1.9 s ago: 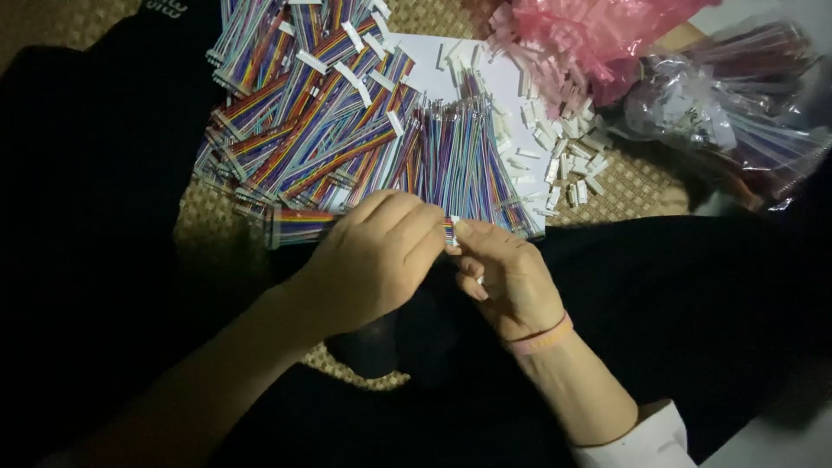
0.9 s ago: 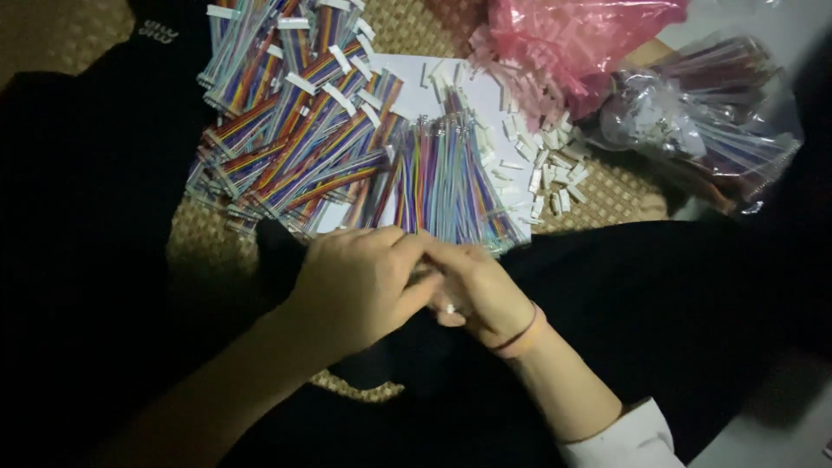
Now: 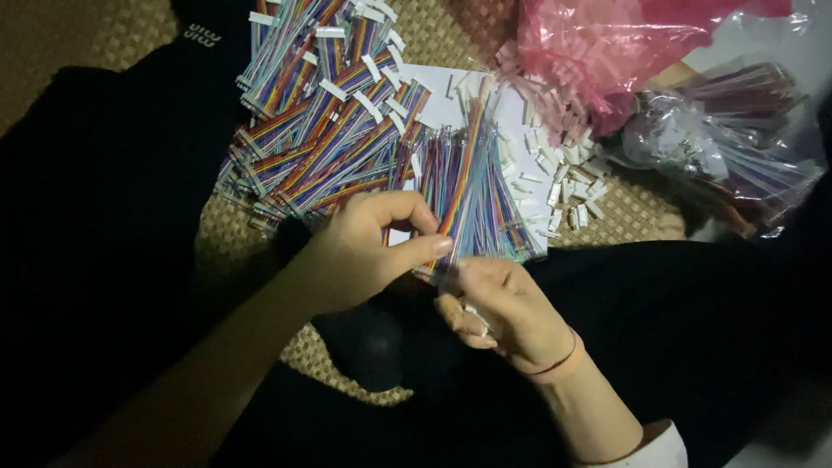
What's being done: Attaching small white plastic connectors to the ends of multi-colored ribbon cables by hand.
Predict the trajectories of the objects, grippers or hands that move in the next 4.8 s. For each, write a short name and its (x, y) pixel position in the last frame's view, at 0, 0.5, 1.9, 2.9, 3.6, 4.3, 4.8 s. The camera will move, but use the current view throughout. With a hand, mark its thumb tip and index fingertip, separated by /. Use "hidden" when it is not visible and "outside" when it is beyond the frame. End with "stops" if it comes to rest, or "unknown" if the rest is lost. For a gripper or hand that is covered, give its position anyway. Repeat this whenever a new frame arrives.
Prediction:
rainbow ribbon cable: (464, 182) (442, 196) (409, 298) (411, 297) (413, 289) (407, 296) (396, 304)
handful of small white connectors: (477, 319) (476, 297) hidden hidden hidden (492, 305) (485, 293)
left hand: (444, 248)/(433, 240) (470, 249)/(428, 288) (459, 274)/(419, 299) (454, 271)/(441, 292) (455, 261)/(455, 266) (454, 263)/(456, 278) (442, 295)/(445, 307)
right hand: (469, 268)/(455, 297) (431, 293)/(435, 311) (499, 247)/(479, 272) (490, 249)/(480, 253) (495, 246)/(468, 241) (506, 223)/(458, 226) (471, 260)/(448, 225)

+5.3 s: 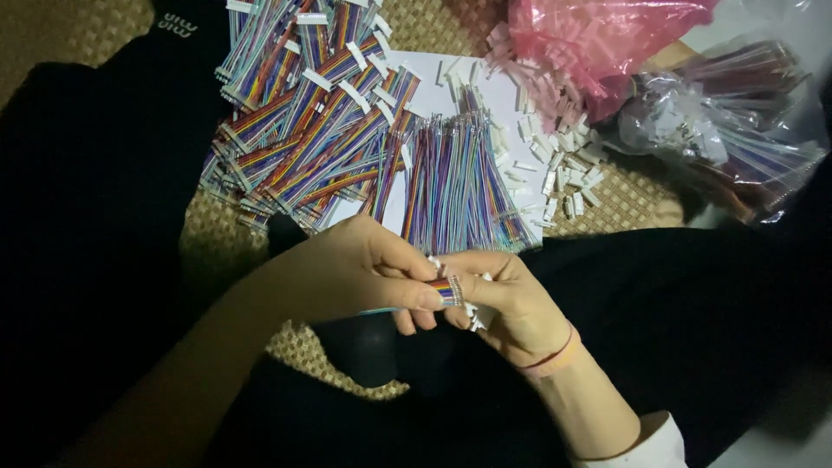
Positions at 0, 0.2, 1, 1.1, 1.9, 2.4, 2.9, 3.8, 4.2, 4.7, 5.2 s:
rainbow ribbon cable: (383, 302) (383, 302) (361, 303) (361, 304) (358, 309) (356, 305) (354, 298) (367, 305) (376, 302) (381, 240) (430, 202)
handful of small white connectors: (478, 302) (480, 307) (495, 289) (495, 289) (487, 284) (483, 284) (481, 279) (489, 277) (481, 305) (449, 305) (461, 288)
small white plastic connector: (435, 264) (436, 267) (447, 290) (447, 289) (442, 293) (435, 293) (433, 279) (441, 276) hidden hidden hidden
left hand: (429, 306)/(436, 315) (424, 304)/(428, 314) (416, 307)/(407, 320) (411, 307)/(408, 319) (407, 310)/(404, 325) (409, 307)/(398, 321) (415, 293)/(397, 312) (415, 297)/(414, 312) (424, 283)/(422, 297) (401, 194)/(409, 209) (432, 253)/(389, 285)
right hand: (454, 279)/(433, 278) (446, 290)/(430, 307) (462, 296)/(442, 278) (460, 294)/(442, 278) (456, 300)/(443, 288) (444, 295)/(435, 291) (441, 283)/(436, 281) (451, 281)/(445, 278) (458, 261)/(433, 237) (402, 322)/(390, 305) (424, 296)/(417, 299)

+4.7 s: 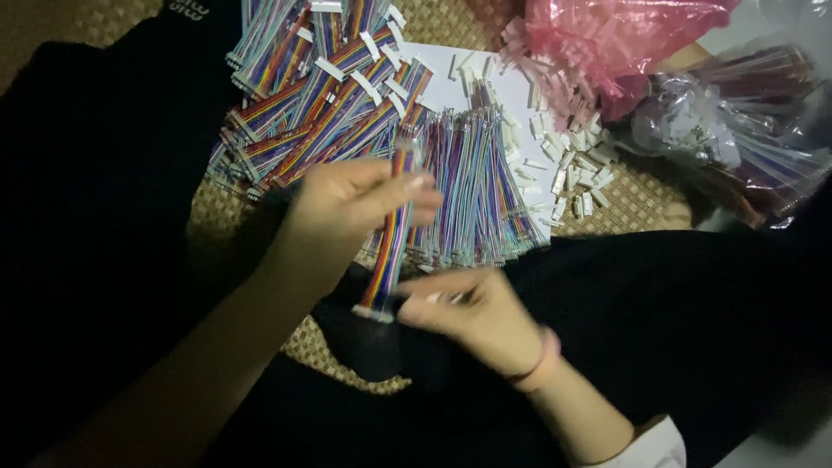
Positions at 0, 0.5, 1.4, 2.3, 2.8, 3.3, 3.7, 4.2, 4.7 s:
rainbow ribbon cable: (393, 231) (442, 195) (412, 303) (409, 279) (415, 258) (406, 274) (412, 280) (384, 273) (380, 281)
handful of small white connectors: (458, 299) (470, 282) hidden hidden (511, 264) (506, 285) (494, 275) (502, 285) (494, 291)
small white plastic connector: hidden hidden hidden hidden hidden (466, 236) (478, 223) (466, 246) (457, 246)
left hand: (414, 185)/(421, 201) (443, 246)/(399, 277) (463, 271)/(423, 295) (467, 256)/(472, 267) (459, 241)/(467, 246) (460, 272)/(468, 280) (467, 284)/(475, 291) (436, 264)/(436, 286) (443, 281)/(445, 290)
right hand: (410, 315)/(397, 297) (432, 289)/(425, 292) (491, 233)/(487, 270) (486, 229)/(478, 244) (511, 237)/(471, 189) (481, 253)/(465, 235) (497, 230)/(477, 216) (482, 249)/(469, 243) (471, 258)/(454, 243)

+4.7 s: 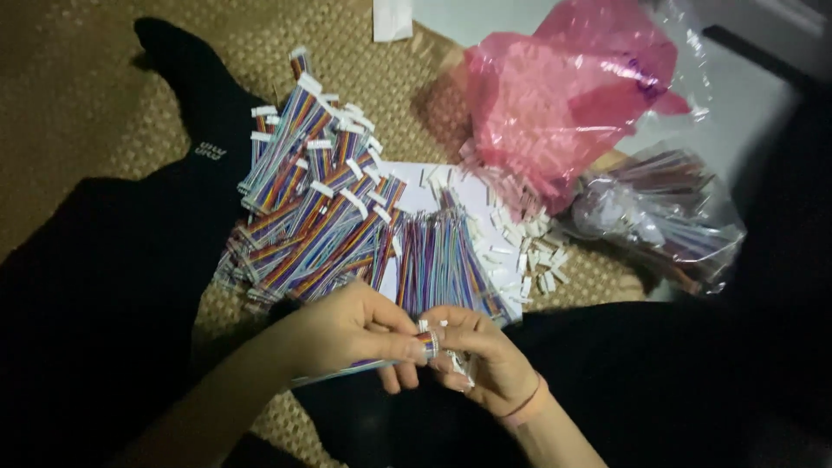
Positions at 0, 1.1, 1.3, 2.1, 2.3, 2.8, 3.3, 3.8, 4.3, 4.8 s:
handful of small white connectors: (462, 367) (460, 349) (462, 346) stops
small white plastic connector: (428, 329) (429, 344) (428, 343) (421, 349) (422, 350) (420, 355) (418, 350) (414, 341) (418, 344) (422, 337)
left hand: (414, 358)/(418, 367) (406, 356)/(406, 373) (405, 357)/(405, 373) (399, 361)/(390, 377) (401, 360)/(392, 375) (402, 365)/(389, 379) (403, 362)/(388, 379) (400, 355)/(387, 376) (392, 356)/(379, 381) (405, 349)/(395, 376)
right hand: (440, 338)/(425, 327) (443, 344)/(430, 338) (441, 344)/(429, 342) (430, 349)/(423, 346) (432, 349)/(425, 346) (428, 356)/(422, 354) (427, 352)/(422, 351) (419, 347)/(413, 346) (425, 349)/(419, 344) (430, 343)/(423, 340)

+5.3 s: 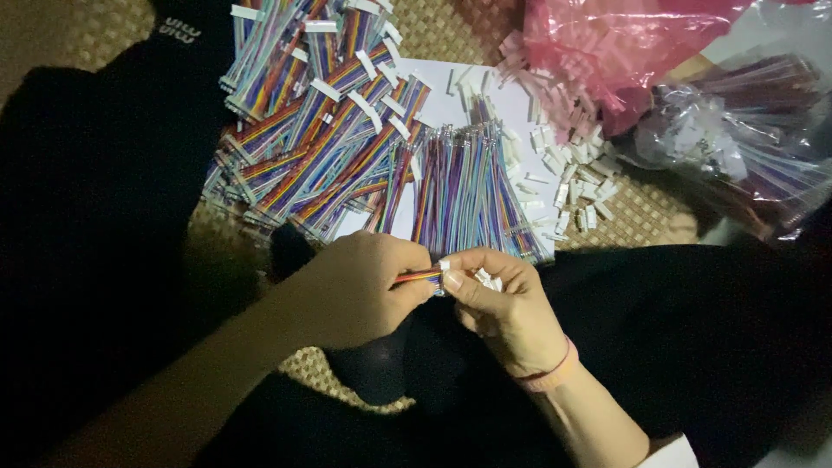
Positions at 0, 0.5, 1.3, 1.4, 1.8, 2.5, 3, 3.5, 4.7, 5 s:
rainbow ribbon cable: (370, 286) (370, 293) (369, 286) (368, 283) (373, 262) (378, 262) (374, 266) (378, 254) (382, 258) (382, 259)
handful of small white connectors: (487, 279) (486, 279) (486, 279) (483, 280) (496, 260) (496, 267) (493, 266) (496, 266) stops
small white plastic connector: (443, 274) (441, 278) (441, 275) (441, 276) (463, 259) (455, 263) (454, 263) (457, 260) (460, 261) (464, 260)
left hand: (424, 292)/(403, 300) (424, 297)/(390, 313) (432, 291)/(407, 298) (432, 293)/(409, 296) (433, 287)/(436, 265) (430, 274)/(430, 278) (441, 270)/(452, 258) (439, 266)/(442, 255) (436, 275)/(428, 273) (442, 279)/(443, 270)
right hand: (452, 279)/(447, 275) (452, 279)/(447, 280) (452, 278)/(447, 274) (453, 278)/(445, 277) (475, 258)/(464, 256) (466, 269)/(461, 262) (466, 265)/(459, 261) (468, 261)/(461, 260) (472, 258)/(461, 256) (476, 257)/(460, 254)

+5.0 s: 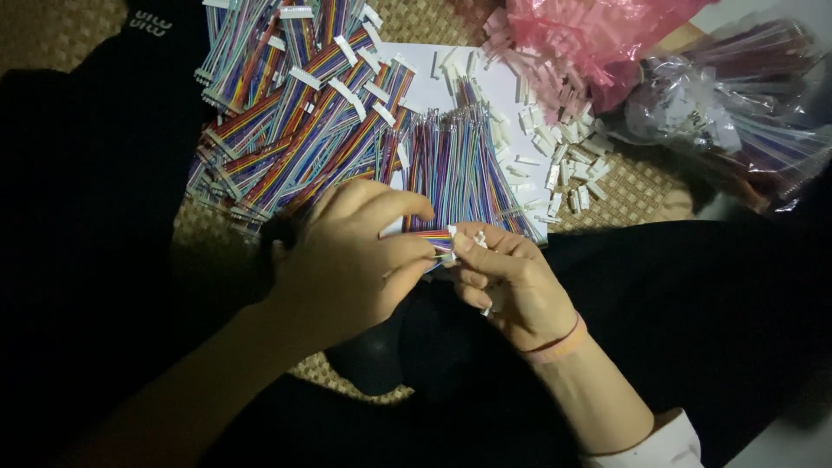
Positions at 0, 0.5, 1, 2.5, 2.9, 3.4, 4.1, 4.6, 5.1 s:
rainbow ribbon cable: (367, 248) (360, 263) (370, 268) (359, 294) (359, 293) (326, 162) stops
rainbow ribbon cable: hidden hidden hidden hidden hidden (413, 198) (425, 197) (454, 163) (422, 186)
handful of small white connectors: (481, 243) (482, 250) (479, 246) (476, 262) (475, 266) (521, 246) (507, 257) (497, 265) (477, 282)
small white plastic connector: (451, 246) (439, 251) (445, 249) (433, 268) (430, 269) (376, 114) stops
left hand: (423, 265)/(423, 256) (424, 276)/(432, 271) (412, 246)/(423, 231) (390, 285)/(379, 284) (400, 281)/(395, 284) (380, 217)/(366, 208) (425, 233)/(405, 247) (433, 252)/(439, 264) (433, 243)/(384, 280)
right hand: (460, 241)/(445, 240) (449, 250)/(446, 253) (455, 247)/(444, 243) (444, 267)/(435, 264) (437, 273)/(434, 270) (537, 193)/(511, 185) (460, 225)/(446, 235) (452, 260)/(449, 273) (438, 290)/(444, 309)

